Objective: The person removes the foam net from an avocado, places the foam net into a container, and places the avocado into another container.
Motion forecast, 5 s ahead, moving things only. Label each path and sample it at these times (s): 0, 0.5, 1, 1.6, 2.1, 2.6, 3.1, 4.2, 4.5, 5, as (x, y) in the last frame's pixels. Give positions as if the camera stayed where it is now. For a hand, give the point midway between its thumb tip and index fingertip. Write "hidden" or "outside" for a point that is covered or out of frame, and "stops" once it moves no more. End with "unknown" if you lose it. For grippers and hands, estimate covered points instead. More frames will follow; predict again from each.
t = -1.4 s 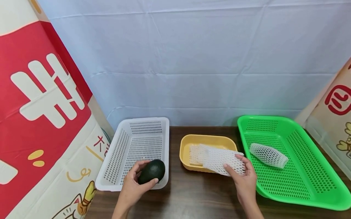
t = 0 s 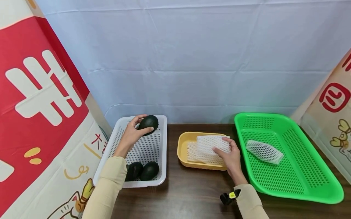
dark green avocado: (148, 125) (150, 130) (152, 136) (151, 144) (152, 148) (151, 149) (150, 149) (151, 156) stops
white foam net: (213, 145) (211, 146) (208, 148) (207, 147) (207, 151) (207, 153) (207, 153) (209, 160) stops
left hand: (154, 122) (158, 128) (159, 135) (159, 144) (159, 148) (159, 146) (158, 145) (163, 128) (169, 126) (178, 129)
right hand: (222, 143) (219, 144) (216, 146) (217, 144) (213, 149) (213, 150) (214, 147) (216, 143) (217, 140) (221, 141)

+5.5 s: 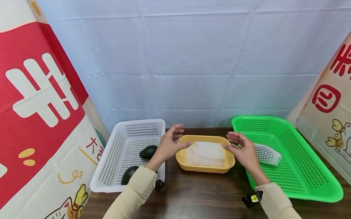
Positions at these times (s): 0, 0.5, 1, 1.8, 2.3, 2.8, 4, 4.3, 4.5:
left hand: (191, 134) (210, 142) (227, 151) (243, 159) (249, 166) (255, 171) (259, 173) stops
right hand: (230, 139) (245, 138) (253, 138) (265, 137) (270, 136) (273, 136) (273, 147) (270, 149) (269, 150)

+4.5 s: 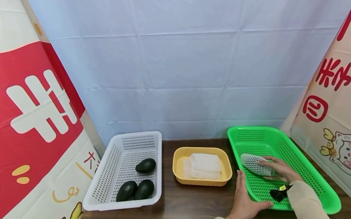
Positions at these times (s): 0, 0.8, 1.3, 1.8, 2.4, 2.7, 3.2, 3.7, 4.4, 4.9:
dark green avocado: (258, 164) (258, 165) (257, 166) (258, 165) (259, 161) (260, 159) (262, 152) (262, 152) (259, 157) (250, 169)
white foam net: (258, 164) (258, 164) (256, 165) (255, 164) (258, 164) (259, 161) (261, 154) (264, 154) hidden hidden
left hand: (258, 181) (257, 181) (258, 181) (258, 181) (255, 177) (251, 173) (243, 170) (235, 167) (225, 167) (221, 167)
right hand: (265, 159) (264, 160) (262, 160) (262, 159) (265, 156) (265, 153) (267, 147) (268, 146) (264, 152) (255, 164)

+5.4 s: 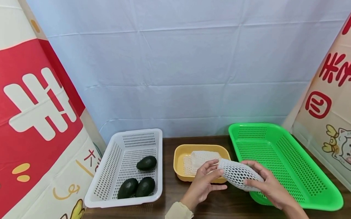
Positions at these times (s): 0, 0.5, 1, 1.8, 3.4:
dark green avocado: (241, 175) (234, 178) (229, 173) (214, 182) (203, 206)
white foam net: (240, 175) (234, 178) (229, 173) (214, 182) (203, 205)
left hand: (224, 165) (226, 170) (221, 168) (207, 178) (194, 205)
right hand: (246, 170) (241, 173) (239, 169) (226, 178) unknown

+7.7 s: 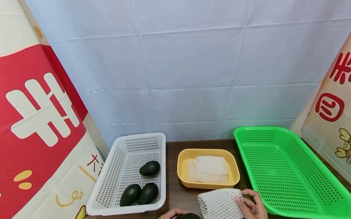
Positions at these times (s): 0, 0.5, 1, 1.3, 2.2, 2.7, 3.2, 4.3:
dark green avocado: (189, 217) (168, 200) (140, 183) (134, 173) (132, 167) (130, 163) (131, 160) (134, 170)
white foam net: (222, 204) (219, 177) (213, 164) (210, 162) (205, 168) stops
left hand: (188, 217) (172, 197) (147, 177) (142, 169) (139, 166) (138, 160) (140, 158) (142, 167)
right hand: (242, 193) (234, 172) (226, 159) (223, 159) (214, 166) (213, 169) (212, 171) (213, 172)

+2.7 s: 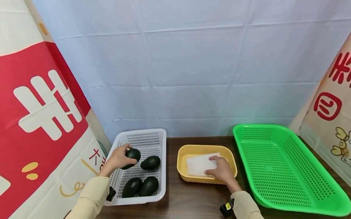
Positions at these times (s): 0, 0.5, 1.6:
dark green avocado: (131, 158) (132, 155) (135, 165)
left hand: (139, 155) (141, 153) (143, 162)

